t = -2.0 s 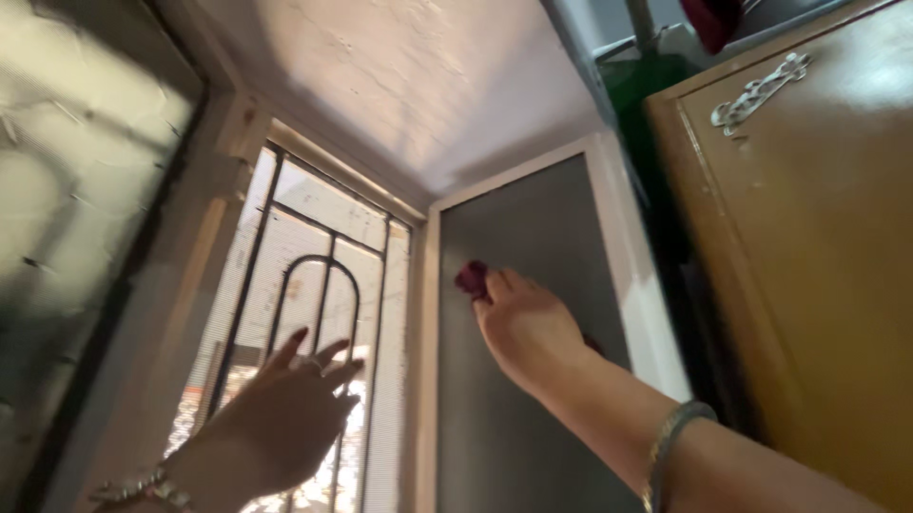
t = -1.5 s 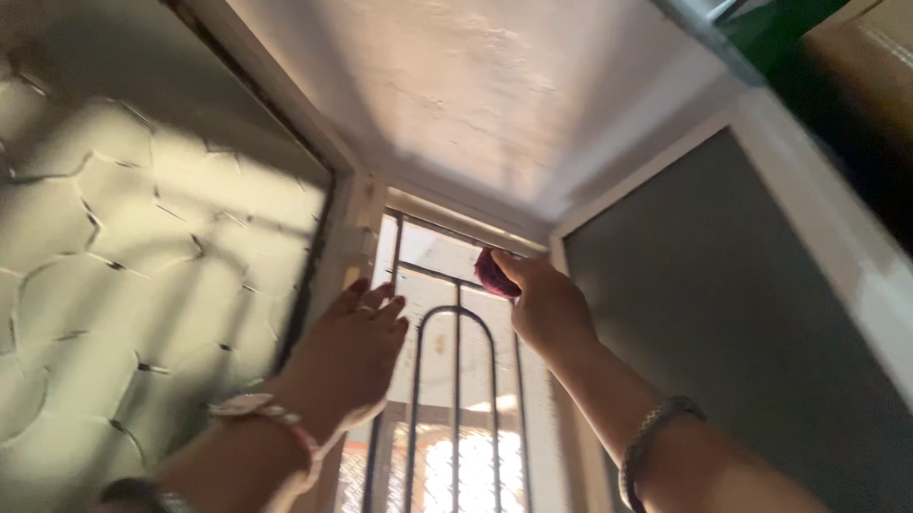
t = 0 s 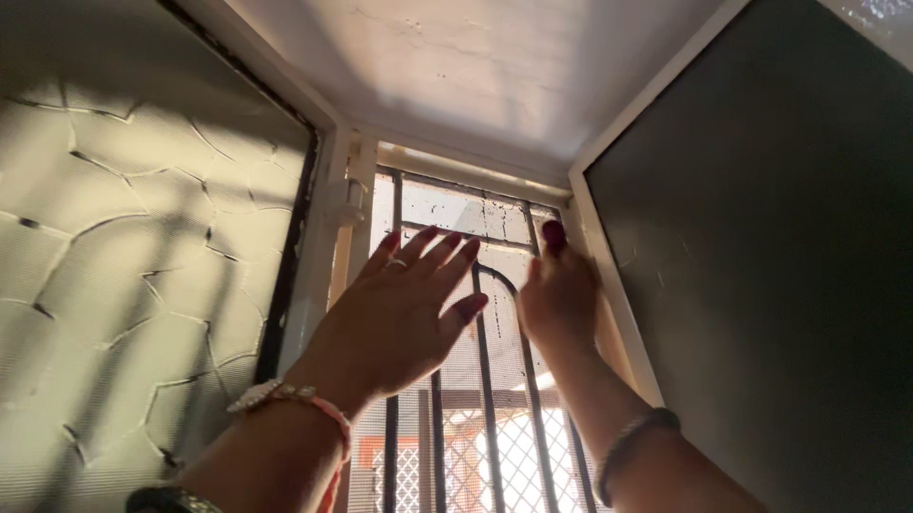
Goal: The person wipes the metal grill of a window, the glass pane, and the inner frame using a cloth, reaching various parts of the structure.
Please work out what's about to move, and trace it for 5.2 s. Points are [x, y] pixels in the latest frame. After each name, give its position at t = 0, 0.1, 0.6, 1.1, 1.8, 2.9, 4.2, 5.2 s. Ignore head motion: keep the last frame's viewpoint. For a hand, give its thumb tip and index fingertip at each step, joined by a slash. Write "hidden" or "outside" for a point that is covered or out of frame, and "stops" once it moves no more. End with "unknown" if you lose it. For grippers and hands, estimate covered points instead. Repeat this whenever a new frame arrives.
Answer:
maroon cloth: [553, 237] [543, 237] [476, 258] [494, 345] hidden [468, 298] [380, 162] [457, 306]
left hand: [479, 298]/[472, 239] [480, 296]/[470, 238] [482, 329]/[484, 272] [472, 300]/[475, 241] [475, 301]/[474, 257] [452, 298]/[465, 246] [423, 238]/[420, 215] [399, 296]/[402, 239]
right hand: [529, 256]/[538, 225] [524, 264]/[531, 230] [476, 301]/[478, 263] [422, 337]/[423, 314] [453, 336]/[453, 336] [454, 332]/[459, 310] [396, 151]/[382, 164] [381, 322]/[378, 313]

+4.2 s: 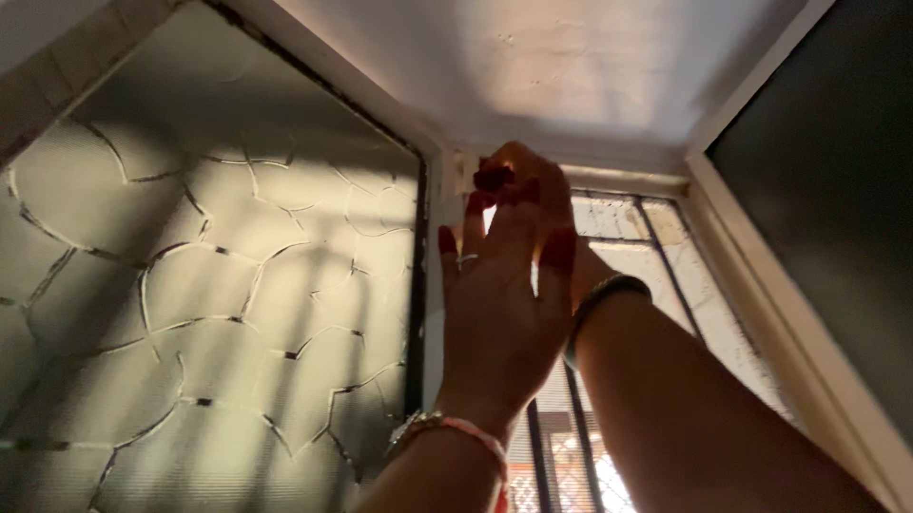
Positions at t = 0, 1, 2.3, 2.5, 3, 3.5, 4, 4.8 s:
maroon cloth: [494, 180] [598, 312] outside outside outside outside outside outside
left hand: [565, 241]/[553, 221] [547, 303]/[537, 247] outside outside outside unknown
right hand: [508, 166]/[496, 181] [521, 333]/[516, 325] outside outside outside outside outside unknown

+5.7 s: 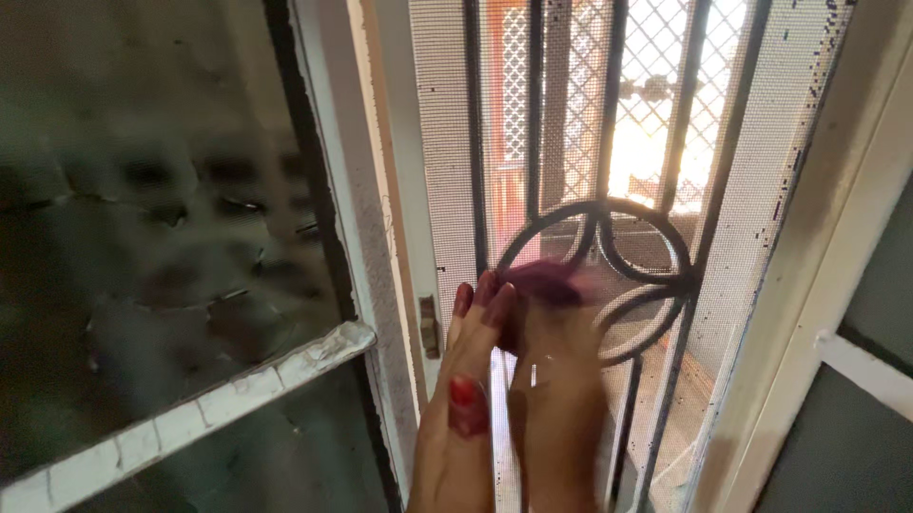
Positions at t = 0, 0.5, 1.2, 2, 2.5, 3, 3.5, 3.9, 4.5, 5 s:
maroon cloth: [542, 285] [555, 335] [488, 334] [475, 322] [479, 478] [493, 511] outside outside [455, 456] outside
left hand: [451, 370]/[498, 289] [472, 432]/[511, 361] [346, 476]/[408, 382] outside/[396, 434] outside/[424, 480] outside outside outside outside/[419, 500] outside
right hand: [540, 338]/[531, 304] [538, 384]/[542, 348] [475, 378]/[469, 331] [469, 369]/[462, 329] [478, 507]/[469, 477] outside outside outside [461, 474]/[463, 428] outside

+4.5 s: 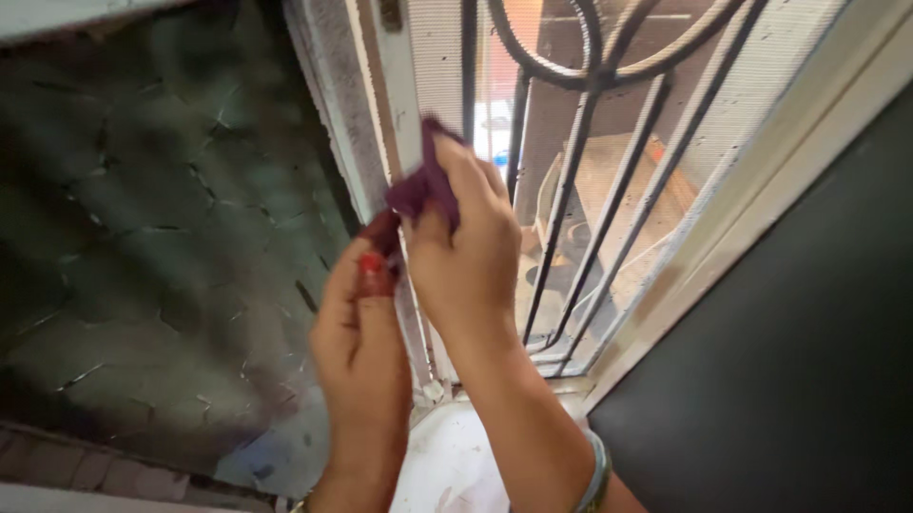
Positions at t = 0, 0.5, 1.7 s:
maroon cloth: [428, 182] [448, 317] [451, 360]
left hand: [372, 267]/[384, 226] [409, 312]/[426, 305] [430, 326]/[440, 339]
right hand: [435, 205]/[437, 148] [460, 329]/[448, 295] [451, 356]/[446, 343]

